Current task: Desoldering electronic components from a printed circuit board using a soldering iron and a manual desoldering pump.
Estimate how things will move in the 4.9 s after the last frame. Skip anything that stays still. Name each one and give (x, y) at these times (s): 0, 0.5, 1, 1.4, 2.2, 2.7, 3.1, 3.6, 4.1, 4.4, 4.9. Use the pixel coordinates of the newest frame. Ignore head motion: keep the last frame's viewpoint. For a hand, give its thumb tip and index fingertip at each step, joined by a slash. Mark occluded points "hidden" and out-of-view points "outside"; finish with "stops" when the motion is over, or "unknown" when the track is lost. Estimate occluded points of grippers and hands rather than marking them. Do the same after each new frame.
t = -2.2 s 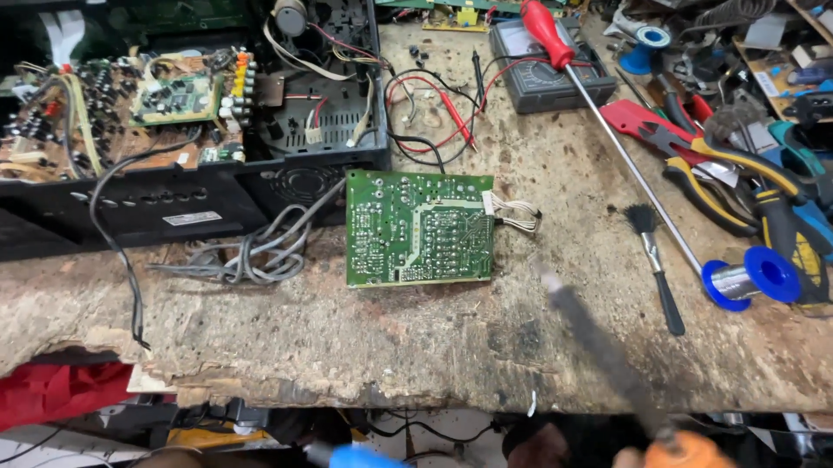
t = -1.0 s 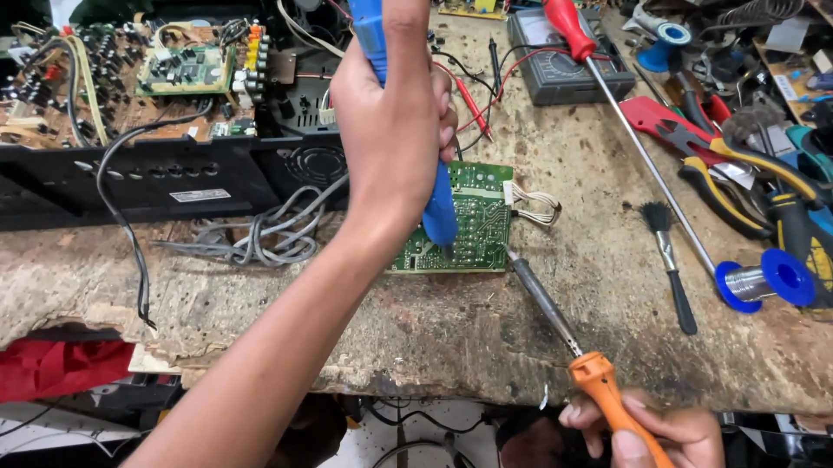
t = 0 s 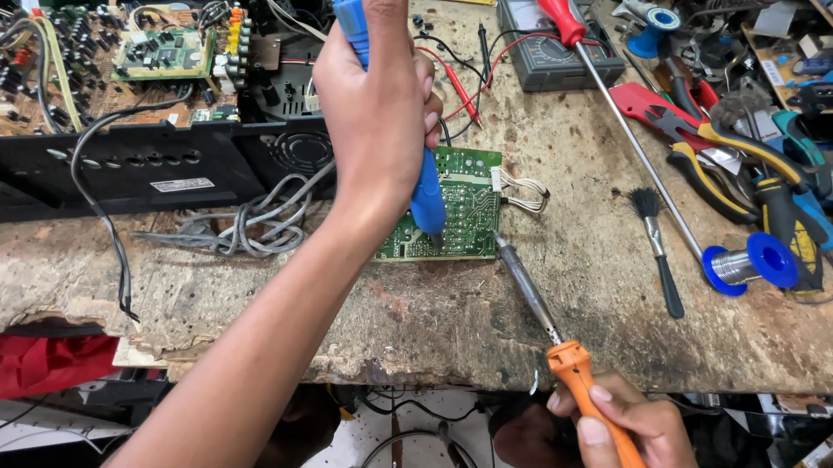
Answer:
orange-handled soldering iron: (566, 358) (564, 359) (564, 359) (562, 358) (563, 358) (786, 378) (810, 369) (611, 422) (607, 392) (601, 349) (573, 359)
blue desoldering pump: (364, 55) (421, 46) (481, 51) (474, 57) (503, 53) (505, 27) (442, 430) (488, 342) (544, 232) (477, 21) (404, 40)
left hand: outside/(393, 58) outside/(453, 46) outside/(501, 66) (535, 4)/(502, 67) (570, 17)/(530, 81) (532, 139)/(483, 58) (535, 438)/(484, 427) (583, 431)/(513, 440) (594, 298)/(550, 251) outside/(510, 64) outside/(429, 67)
right hand: (592, 421)/(591, 387) (584, 420)/(588, 400) (582, 419)/(582, 402) (579, 414)/(578, 401) (581, 416)/(582, 406) (780, 434)/(727, 426) (831, 443)/(788, 438) (720, 420)/(710, 429) unknown

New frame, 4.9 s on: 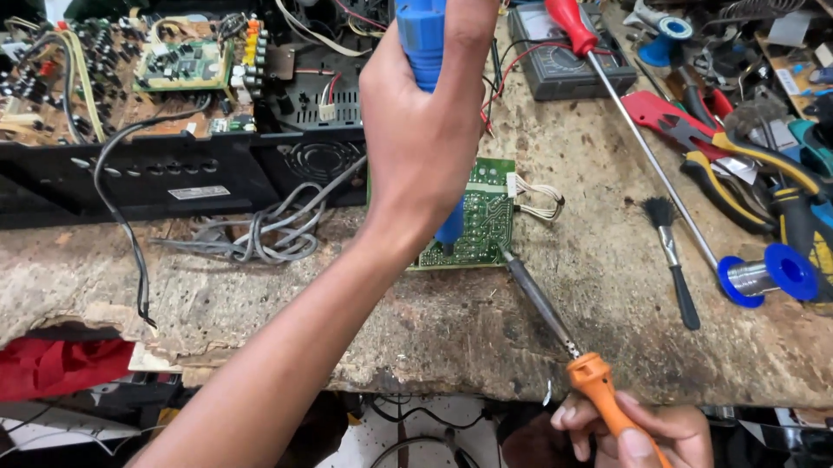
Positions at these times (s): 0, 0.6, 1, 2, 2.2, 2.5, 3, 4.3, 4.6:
blue desoldering pump: (426, 58) (430, 74) (426, 78) (443, 81) (439, 79) (440, 80) (428, 84) (422, 91) (424, 95)
left hand: (472, 7)/(448, 83) (477, 30)/(453, 85) (474, 34)/(451, 87) (494, 40)/(464, 92) (490, 41)/(468, 83) (487, 41)/(471, 82) (471, 47)/(462, 90) (455, 56)/(458, 96) (456, 61)/(460, 96)
right hand: (639, 439)/(618, 400) (629, 444)/(614, 402) (628, 444)/(617, 402) (613, 444)/(613, 409) (626, 434)/(619, 409) (651, 419)/(635, 395) (637, 427)/(616, 395) (631, 447)/(627, 412) (635, 449)/(626, 421)

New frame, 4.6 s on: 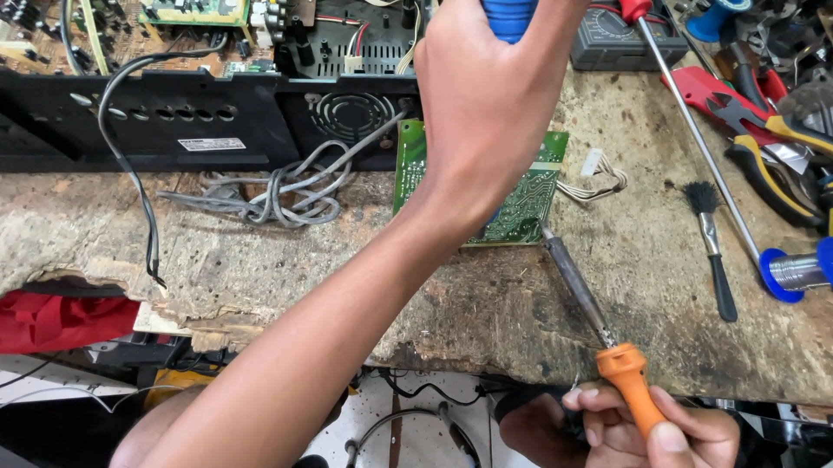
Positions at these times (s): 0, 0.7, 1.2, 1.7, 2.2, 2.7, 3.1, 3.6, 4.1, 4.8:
orange-handled soldering iron: (621, 360) (617, 363) (609, 350) (606, 350) stops
blue desoldering pump: (509, 22) (511, 35) (521, 32) (516, 39) (515, 42) (513, 44) (513, 47) (512, 44) (510, 45) (514, 39)
left hand: outside/(543, 31) outside/(554, 28) outside/(550, 47) outside outside/(571, 17) outside (583, 3)/(557, 43) (580, 3)/(549, 59) outside/(551, 52) (585, 1)/(538, 61)
right hand: (676, 440)/(663, 410) (660, 435)/(660, 410) (641, 431)/(635, 388) (624, 412)/(592, 390) (626, 414)/(593, 392) (633, 416)/(604, 400) (637, 425)/(637, 389) (640, 423)/(602, 395) (635, 419)/(618, 404) (635, 424)/(637, 388)

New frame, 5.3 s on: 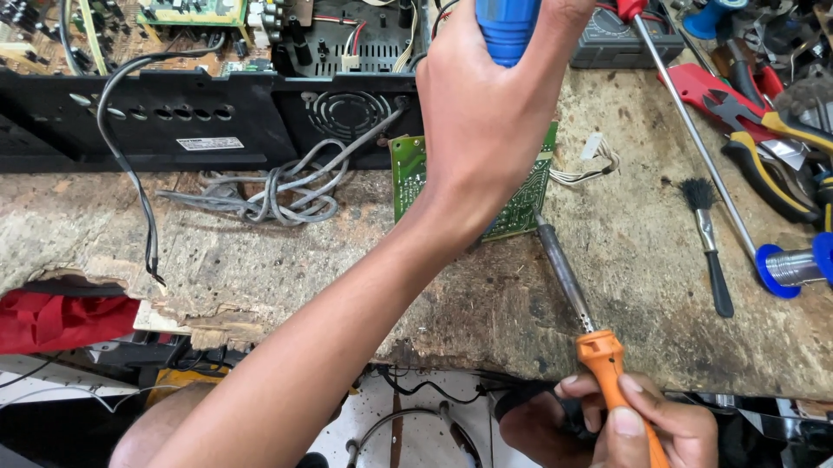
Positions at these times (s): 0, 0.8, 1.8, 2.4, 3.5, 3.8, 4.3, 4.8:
blue desoldering pump: (506, 36) outside outside outside outside outside outside outside
green circuit board: (471, 187) (482, 172) (475, 163) (469, 169) stops
left hand: outside/(527, 60) outside/(547, 5) outside/(602, 2) outside/(596, 22) outside/(600, 12) outside/(593, 13) outside outside/(613, 4)
right hand: (628, 419)/(632, 387) (646, 427)/(640, 385) (643, 382)/(577, 380) (648, 381)/(575, 389) (648, 404)/(622, 376) (650, 402)/(624, 381) (640, 390)/(581, 379) (641, 389)/(579, 380)

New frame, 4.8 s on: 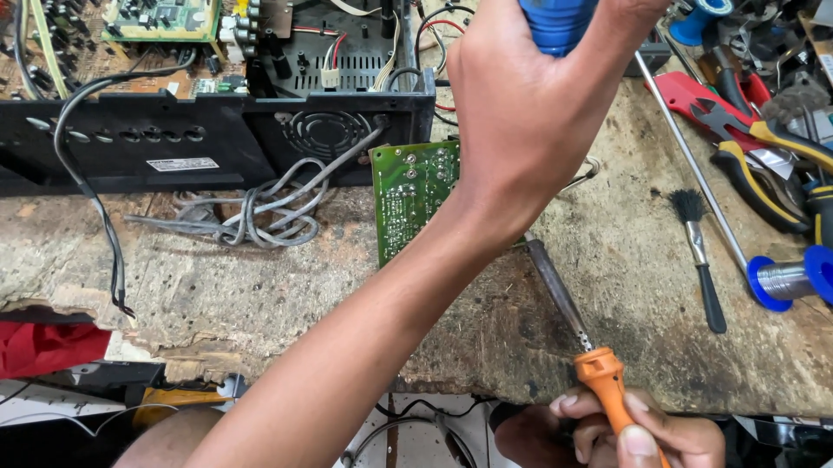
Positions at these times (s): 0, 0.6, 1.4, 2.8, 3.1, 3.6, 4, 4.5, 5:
orange-handled soldering iron: (597, 365) (600, 363) outside outside outside stops
blue desoldering pump: (557, 29) (558, 21) (578, 13) (217, 258) (151, 281) stops
green circuit board: (449, 202) (456, 198) (515, 219) (515, 219) (515, 219) (491, 222) (539, 242) (512, 215) (508, 218)
left hand: outside/(598, 27) outside/(591, 24) outside/(700, 9) (250, 298)/(233, 226) (257, 322)/(251, 234) (392, 328)/(352, 210) (495, 331)/(454, 153) (504, 303)/(511, 119) (518, 293)/(512, 133)
right hand: (636, 411)/(573, 400) (639, 432)/(615, 400) outside outside (580, 233)/(592, 80) (526, 265)/(532, 116) (542, 291)/(580, 148) (541, 294)/(580, 133) (565, 244)/(553, 225)

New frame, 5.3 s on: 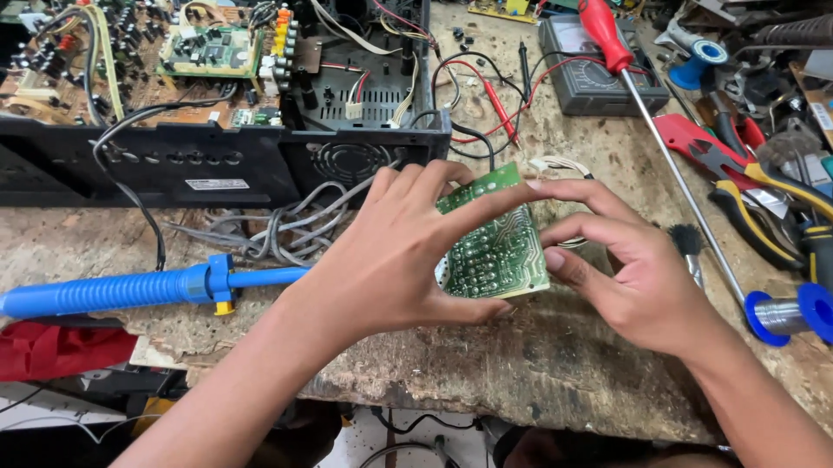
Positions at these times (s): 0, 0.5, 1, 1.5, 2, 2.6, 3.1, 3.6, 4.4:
green circuit board: (471, 241) (470, 245) (472, 248) (480, 249) (474, 251) (477, 251) (478, 250) (493, 241) (469, 241)
small black electronic component: hidden hidden hidden hidden hidden hidden hidden (623, 230) (651, 264)
left hand: (503, 311)/(534, 182) (498, 323)/(529, 198) (500, 327)/(530, 195) (503, 326)/(533, 199) (500, 330)/(526, 204) (502, 332)/(533, 203) (497, 332)/(533, 208) (515, 317)/(538, 186) (608, 291)/(587, 258)
right hand: (544, 257)/(534, 254) (547, 261)/(541, 264) (551, 263)/(542, 262) (560, 265)/(557, 274) (551, 267)/(538, 263) (552, 271)/(543, 261) (552, 270)/(550, 287) (633, 231)/(595, 233) (655, 278)/(646, 277)

